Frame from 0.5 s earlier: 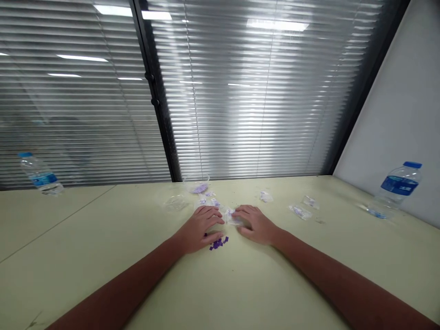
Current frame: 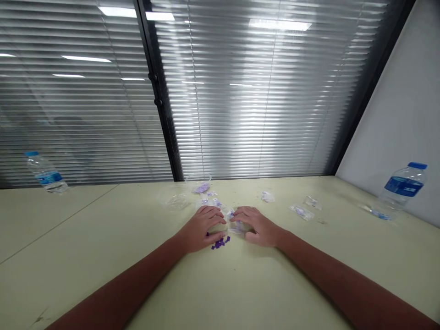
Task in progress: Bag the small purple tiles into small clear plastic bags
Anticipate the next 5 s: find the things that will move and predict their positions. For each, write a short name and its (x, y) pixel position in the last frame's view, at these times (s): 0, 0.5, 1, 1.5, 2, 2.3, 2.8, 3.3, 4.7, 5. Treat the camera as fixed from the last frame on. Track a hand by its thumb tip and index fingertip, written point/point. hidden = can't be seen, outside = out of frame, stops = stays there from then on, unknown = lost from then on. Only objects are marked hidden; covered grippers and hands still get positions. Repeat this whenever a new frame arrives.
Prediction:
right hand: (245, 234)/(230, 222) (240, 240)/(230, 221) (239, 243)/(230, 224) (239, 242)/(230, 225) (237, 241)/(231, 225) (238, 238)/(232, 224) (238, 237)/(232, 224) stops

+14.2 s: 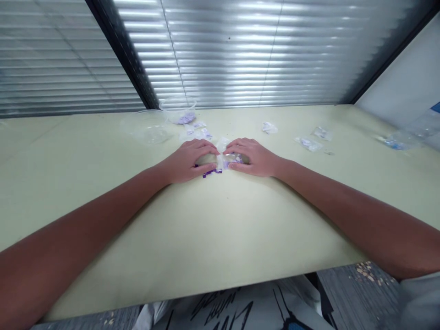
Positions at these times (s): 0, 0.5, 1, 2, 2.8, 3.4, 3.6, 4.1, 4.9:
small clear plastic bag: (228, 159) (228, 160) (229, 160) (228, 160) (229, 157) (229, 156) (232, 156) (236, 153) (234, 156)
bunch of small purple tiles: (211, 172) (211, 172) (211, 172) (211, 172) (211, 172) (211, 172) (211, 172) (207, 170) (201, 165)
left hand: (215, 166)/(221, 157) (215, 166)/(221, 157) (216, 167)/(221, 157) (215, 166)/(219, 157) (211, 162)/(213, 159) (213, 162)/(217, 154) (214, 166)/(221, 160) (224, 182)/(237, 167) (218, 168)/(226, 162)
right hand: (230, 167)/(223, 157) (230, 167)/(224, 157) (230, 167)/(224, 157) (229, 167)/(223, 157) (229, 164)/(224, 157) (233, 156)/(228, 150) (239, 151)/(234, 145) (247, 138)/(239, 138) (226, 168)/(224, 153)

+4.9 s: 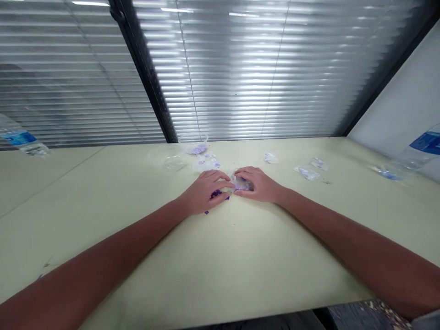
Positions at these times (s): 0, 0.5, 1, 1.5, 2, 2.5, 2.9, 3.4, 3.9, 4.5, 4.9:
small clear plastic bag: (241, 183) (240, 185) (239, 178) (245, 180) (246, 175) (247, 176) (249, 180) (240, 184) (232, 192) stops
bunch of small purple tiles: (217, 194) (219, 192) (213, 193) (213, 193) (213, 193) (213, 193) (213, 193) (208, 192) (210, 191) (211, 197) (212, 199)
tiny clear bag with purple tile: hidden hidden hidden (236, 173) (235, 163) (225, 148) (221, 148) stops
left hand: (228, 194)/(234, 189) (229, 192)/(234, 182) (228, 188)/(230, 180) (229, 192)/(233, 186) (236, 179)/(239, 175) (226, 163)/(227, 160) (209, 200)/(212, 188) (209, 192)/(206, 195) (219, 186)/(215, 195) (218, 186)/(214, 195) (220, 203)/(219, 200)
right hand: (235, 194)/(232, 180) (235, 196)/(235, 183) (245, 189)/(233, 182) (241, 182)/(236, 174) (241, 178)/(241, 172) (246, 177)/(241, 173) (244, 187)/(243, 175) (233, 191)/(231, 179) (221, 203)/(220, 185) stops

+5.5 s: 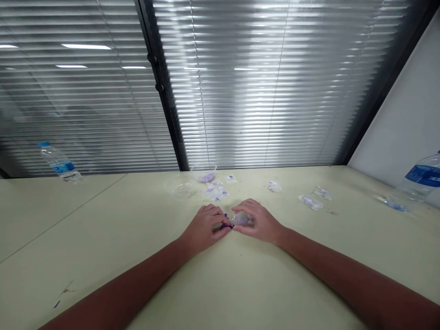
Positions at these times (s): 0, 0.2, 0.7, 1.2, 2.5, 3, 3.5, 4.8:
left hand: (228, 228)/(229, 229) (227, 227)/(225, 229) (232, 220)/(231, 226) (230, 219)/(232, 219) (232, 225)/(238, 225) (233, 226)/(238, 225) (226, 230)/(229, 225) (234, 222)/(231, 228)
right hand: (234, 230)/(232, 212) (234, 229)/(232, 213) (232, 235)/(231, 218) (233, 232)/(231, 215) (233, 231)/(231, 217) (233, 232)/(231, 217) (237, 218)/(236, 204) (233, 235)/(228, 217)

